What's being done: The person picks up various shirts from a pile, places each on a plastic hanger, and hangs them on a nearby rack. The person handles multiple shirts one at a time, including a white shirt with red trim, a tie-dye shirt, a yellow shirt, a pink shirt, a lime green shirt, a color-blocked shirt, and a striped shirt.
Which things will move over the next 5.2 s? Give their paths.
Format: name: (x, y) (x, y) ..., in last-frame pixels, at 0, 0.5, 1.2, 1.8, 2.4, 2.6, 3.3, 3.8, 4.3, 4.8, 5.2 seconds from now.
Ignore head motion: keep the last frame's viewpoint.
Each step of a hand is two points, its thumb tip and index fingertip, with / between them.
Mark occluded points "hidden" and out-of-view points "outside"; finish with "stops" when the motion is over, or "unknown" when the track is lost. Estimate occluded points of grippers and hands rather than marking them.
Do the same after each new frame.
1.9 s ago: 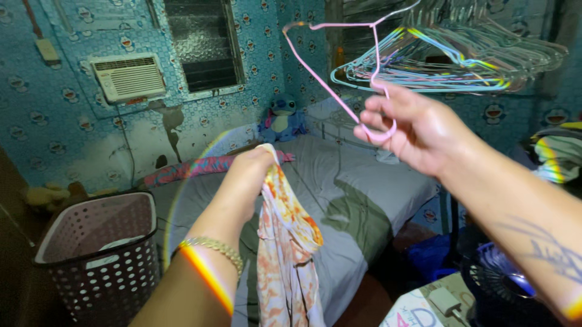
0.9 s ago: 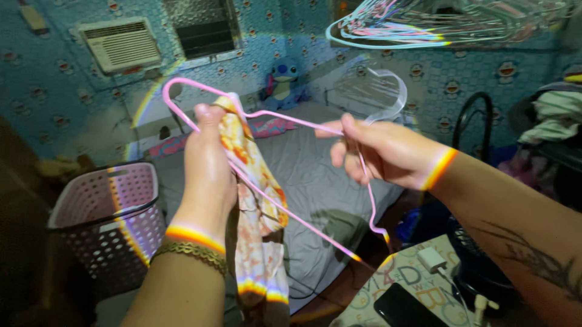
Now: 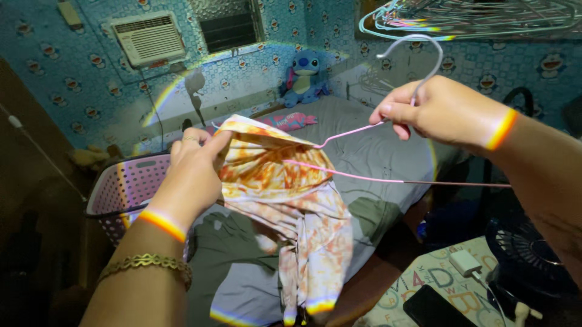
orange and white tie-dye shirt: (296, 209) (303, 226) (277, 221) (294, 229) (302, 230) (301, 234) (310, 223) (318, 194) (298, 196) (284, 192) (277, 206)
pink plastic hanger: (382, 150) (327, 177) (314, 115) (251, 133) (280, 133) (284, 130) (276, 100) (336, 55) (257, 69) (239, 54) (261, 54)
left hand: (213, 170)/(230, 137) (283, 166)/(298, 128) (277, 102)/(279, 96) (213, 148)/(222, 149) (242, 144)/(245, 138) (248, 138)/(248, 132) (227, 132)/(221, 108) (153, 145)/(151, 123) (188, 96)/(191, 92) (165, 93)/(170, 92) (176, 81)/(182, 80)
right hand: (382, 113)/(375, 126) (316, 144)/(313, 156) (327, 180)/(335, 193) (386, 137)/(372, 139) (369, 125)/(382, 123) (354, 130)/(364, 130) (377, 111)/(371, 118) (433, 80)/(423, 86) (395, 111)/(391, 112) (414, 67)/(402, 59) (352, 67)/(345, 71)

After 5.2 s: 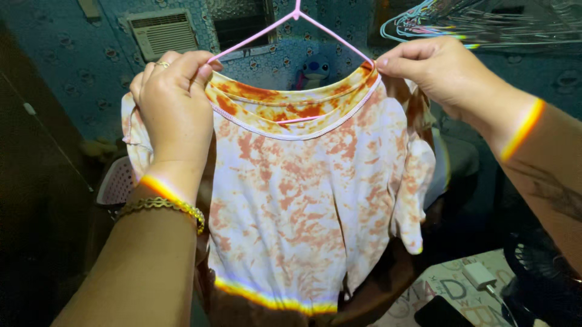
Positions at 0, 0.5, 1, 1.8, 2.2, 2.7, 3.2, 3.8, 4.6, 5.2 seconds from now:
orange and white tie-dye shirt: (296, 200) (305, 206) (306, 210) (249, 219) (154, 280) (6, 286) stops
pink plastic hanger: (296, 45) (277, 46) (266, 34) (142, 45) (12, 71) outside hidden hidden hidden hidden
left hand: (207, 69)/(213, 68) (181, 81)/(188, 76) (142, 88)/(138, 65) (219, 152)/(198, 129) (74, 158)/(119, 140) outside (392, 155)/(378, 122) outside outside outside
right hand: (381, 63)/(373, 68) (386, 76)/(373, 65) (371, 59)/(371, 67) (217, 88)/(228, 105) (57, 139)/(67, 144) (31, 123)/(35, 133) (418, 108)/(406, 101) outside outside outside

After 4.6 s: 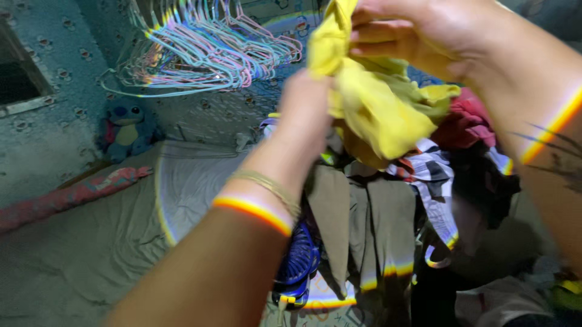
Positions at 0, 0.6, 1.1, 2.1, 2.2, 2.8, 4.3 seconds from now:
yellow shirt: (377, 100) (341, 71) (358, 140) outside outside outside (55, 250)
left hand: (336, 74)/(344, 67) (289, 55)/(308, 51) (235, 112)/(244, 125) outside outside outside (22, 121)/(25, 92)
right hand: (363, 17)/(347, 18) (447, 54)/(437, 47) (312, 49)/(296, 70) outside outside (19, 111)/(20, 118) (159, 55)/(160, 51)

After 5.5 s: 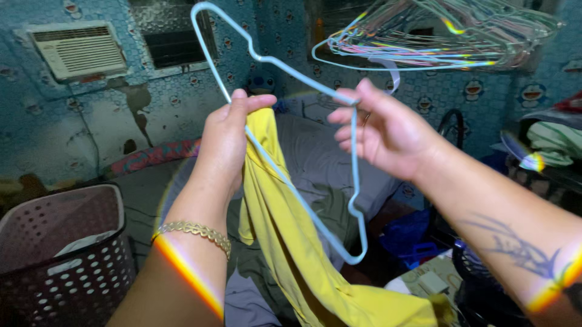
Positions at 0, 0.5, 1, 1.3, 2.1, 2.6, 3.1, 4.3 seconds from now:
yellow shirt: (291, 236) (266, 236) (241, 237) (263, 223) (212, 258) (260, 232) (247, 227) (284, 223)
light blue plastic hanger: (300, 136) (323, 161) (326, 206) (345, 145) (305, 177) (281, 158) (285, 132) (248, 127)
left hand: (240, 92)/(273, 103) (243, 99)/(249, 79) (188, 123)/(195, 117) (176, 182)/(198, 162) (212, 186)/(220, 163) (254, 132)/(253, 130) (254, 111)/(251, 110) (216, 133)/(217, 135)
right hand: (369, 87)/(340, 97) (290, 133)/(290, 132) (294, 179)/(299, 171) (327, 122)/(337, 115) (303, 128)/(299, 138) (268, 111)/(268, 108) (304, 191)/(321, 201) (354, 114)/(362, 118)

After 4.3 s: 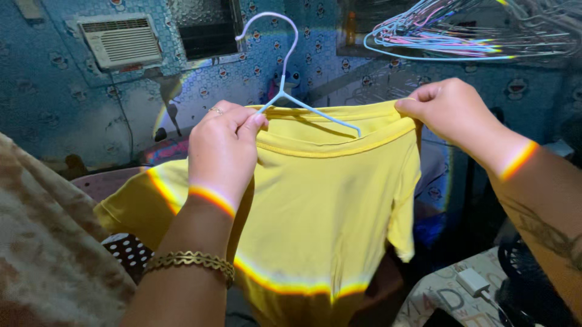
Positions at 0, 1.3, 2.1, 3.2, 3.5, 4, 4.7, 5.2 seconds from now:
orange and white tie-dye shirt: (50, 245) (50, 245) (50, 245) outside outside outside outside hidden
yellow shirt: (318, 213) (363, 192) (358, 215) (105, 325) outside outside outside hidden
light blue plastic hanger: (291, 114) (355, 60) (331, 22) outside outside outside hidden hidden
left hand: (259, 117)/(260, 120) (190, 125)/(187, 111) (187, 109)/(152, 75) outside outside outside (400, 195)/(375, 165) outside
right hand: (398, 106)/(405, 112) (476, 85)/(476, 87) (423, 66)/(406, 78) outside outside outside (465, 162)/(447, 157) outside

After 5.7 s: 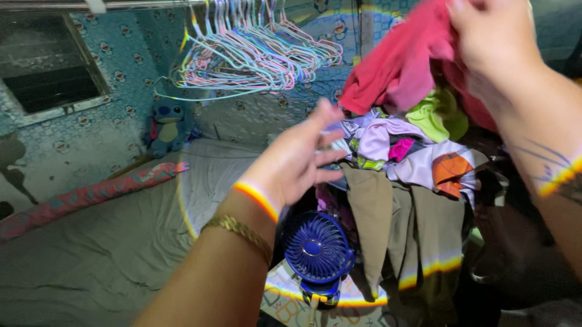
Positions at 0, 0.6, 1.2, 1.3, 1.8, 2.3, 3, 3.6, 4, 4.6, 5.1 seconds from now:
pink shirt: (418, 64) (302, 71) (201, 154) (199, 161) (169, 230) (159, 203) (173, 193) (146, 220) (150, 230) (126, 271) (109, 279)
second light blue plastic hanger: (214, 74) (214, 74) (214, 74) (214, 74) (214, 74) (214, 74) (192, 71) (157, 81) (136, 133) (166, 158) (174, 190)
left hand: (324, 105)/(342, 117) (246, 27)/(264, 16) (141, 176)/(162, 152) (137, 209)/(145, 198) (96, 181)/(110, 156) (113, 165)/(143, 157) (145, 117)/(159, 113) (101, 137)/(119, 142) (113, 137)/(130, 148) (106, 184)/(111, 177) outside/(37, 208)
right hand: (446, 8)/(445, 15) (367, 87)/(353, 79) (223, 112)/(217, 107) (198, 116)/(189, 106) (126, 150)/(111, 141) (169, 129)/(171, 120) (235, 76)/(244, 83) (211, 76)/(205, 92) (194, 197)/(185, 185) (197, 114)/(189, 113) (160, 184)/(159, 178)

